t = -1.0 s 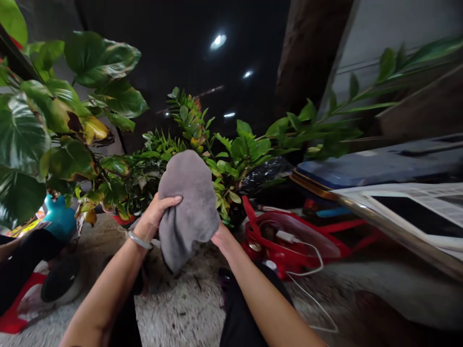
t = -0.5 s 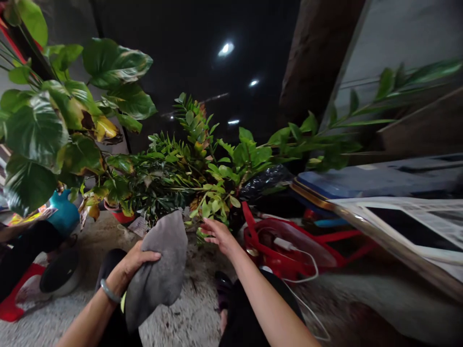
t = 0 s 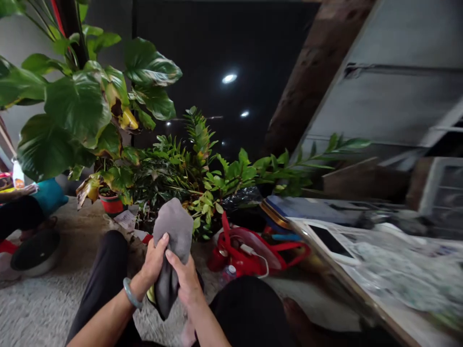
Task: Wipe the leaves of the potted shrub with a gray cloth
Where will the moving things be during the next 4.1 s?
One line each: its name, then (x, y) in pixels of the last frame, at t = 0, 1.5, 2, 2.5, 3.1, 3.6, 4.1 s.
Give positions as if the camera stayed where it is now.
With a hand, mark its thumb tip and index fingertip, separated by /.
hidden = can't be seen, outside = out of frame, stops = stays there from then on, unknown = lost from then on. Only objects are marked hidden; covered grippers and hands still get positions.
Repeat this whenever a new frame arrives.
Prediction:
gray cloth: (171, 251) (151, 235) (151, 229) (152, 229) (153, 232) (160, 225) (162, 224)
left hand: (170, 233)/(171, 237) (140, 211)/(140, 211) (140, 202)/(139, 201) unknown
right hand: (165, 251)/(168, 243) (146, 218)/(149, 215) (148, 218)/(150, 213) (149, 218)/(152, 214) (151, 222)/(153, 218) (158, 218)/(161, 212) (164, 206)/(166, 209)

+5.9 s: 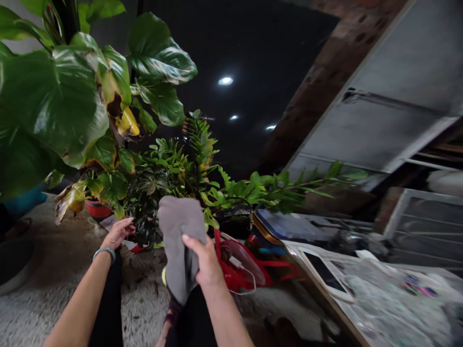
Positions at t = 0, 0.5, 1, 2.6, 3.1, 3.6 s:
gray cloth: (180, 246) (175, 250) (170, 265) (148, 266) (162, 257) (163, 245)
left hand: (132, 222)/(132, 220) (133, 222)/(130, 226) (132, 223)/(129, 226) (134, 230)/(132, 233) stops
right hand: (181, 235)/(183, 227) (179, 233)/(181, 231) (173, 242)/(174, 241) (147, 258)/(147, 242) (164, 234)/(165, 234) (166, 231)/(167, 233)

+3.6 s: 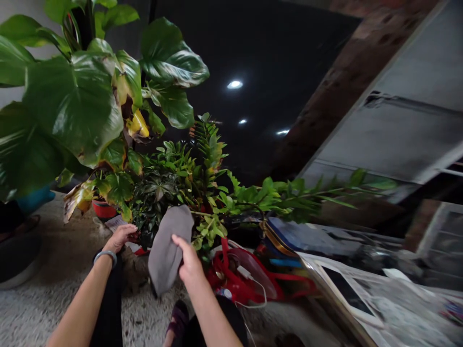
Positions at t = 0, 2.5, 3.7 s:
gray cloth: (170, 249) (161, 224) (186, 219)
right hand: (173, 234)/(174, 236) (160, 234)/(162, 219) (184, 224)/(187, 221)

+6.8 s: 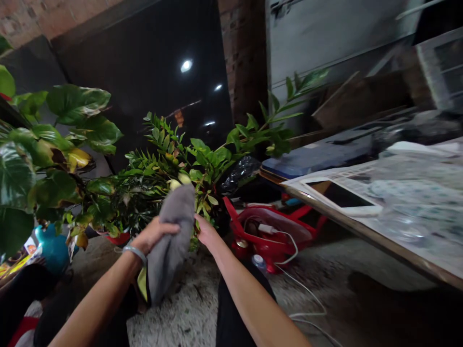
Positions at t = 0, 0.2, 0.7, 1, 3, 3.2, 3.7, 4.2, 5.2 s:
gray cloth: (169, 241) (156, 259) (146, 267) (141, 226) (100, 222) (124, 278) (129, 257) (135, 236) (165, 216)
left hand: (178, 233)/(181, 227) (165, 256)/(169, 250) (161, 233)/(162, 231) (144, 208)/(146, 213) (95, 212)/(96, 212) (128, 243)/(131, 248) (135, 239)/(133, 238) (141, 221)/(139, 220) (167, 206)/(168, 205)

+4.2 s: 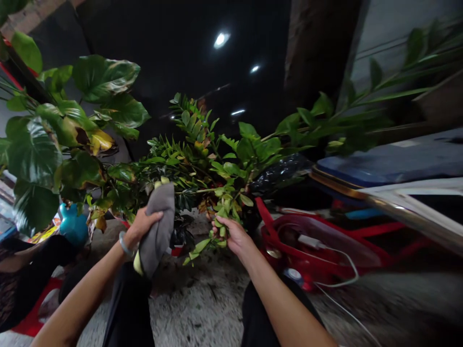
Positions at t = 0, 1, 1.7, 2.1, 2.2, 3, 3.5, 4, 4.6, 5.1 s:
gray cloth: (156, 228) (194, 212) (176, 246) (193, 230) (183, 248) (173, 199) (166, 201) (170, 229) (158, 202) (169, 212)
left hand: (165, 213)/(161, 211) (199, 201)/(198, 200) (191, 233)/(189, 232) (204, 218)/(201, 215) (199, 231)/(199, 229) (176, 185)/(174, 184) (168, 191)/(166, 189) (175, 218)/(173, 217) (160, 191)/(159, 189) (172, 202)/(171, 199)

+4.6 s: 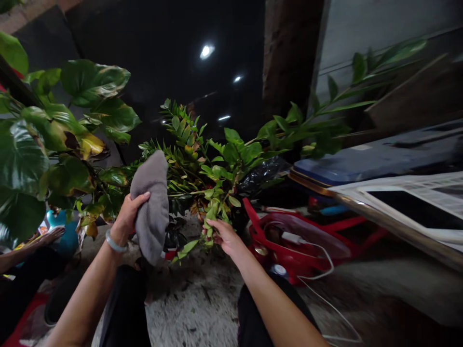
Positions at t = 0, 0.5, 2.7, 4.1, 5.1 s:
gray cloth: (151, 205) (162, 216) hidden (173, 286) (155, 301)
left hand: (153, 194)/(152, 193) (165, 205)/(163, 203) unknown
right hand: (205, 222)/(206, 222) (205, 222)/(206, 223) (204, 224)/(206, 225) (188, 274)/(184, 266) (143, 292)/(154, 275)

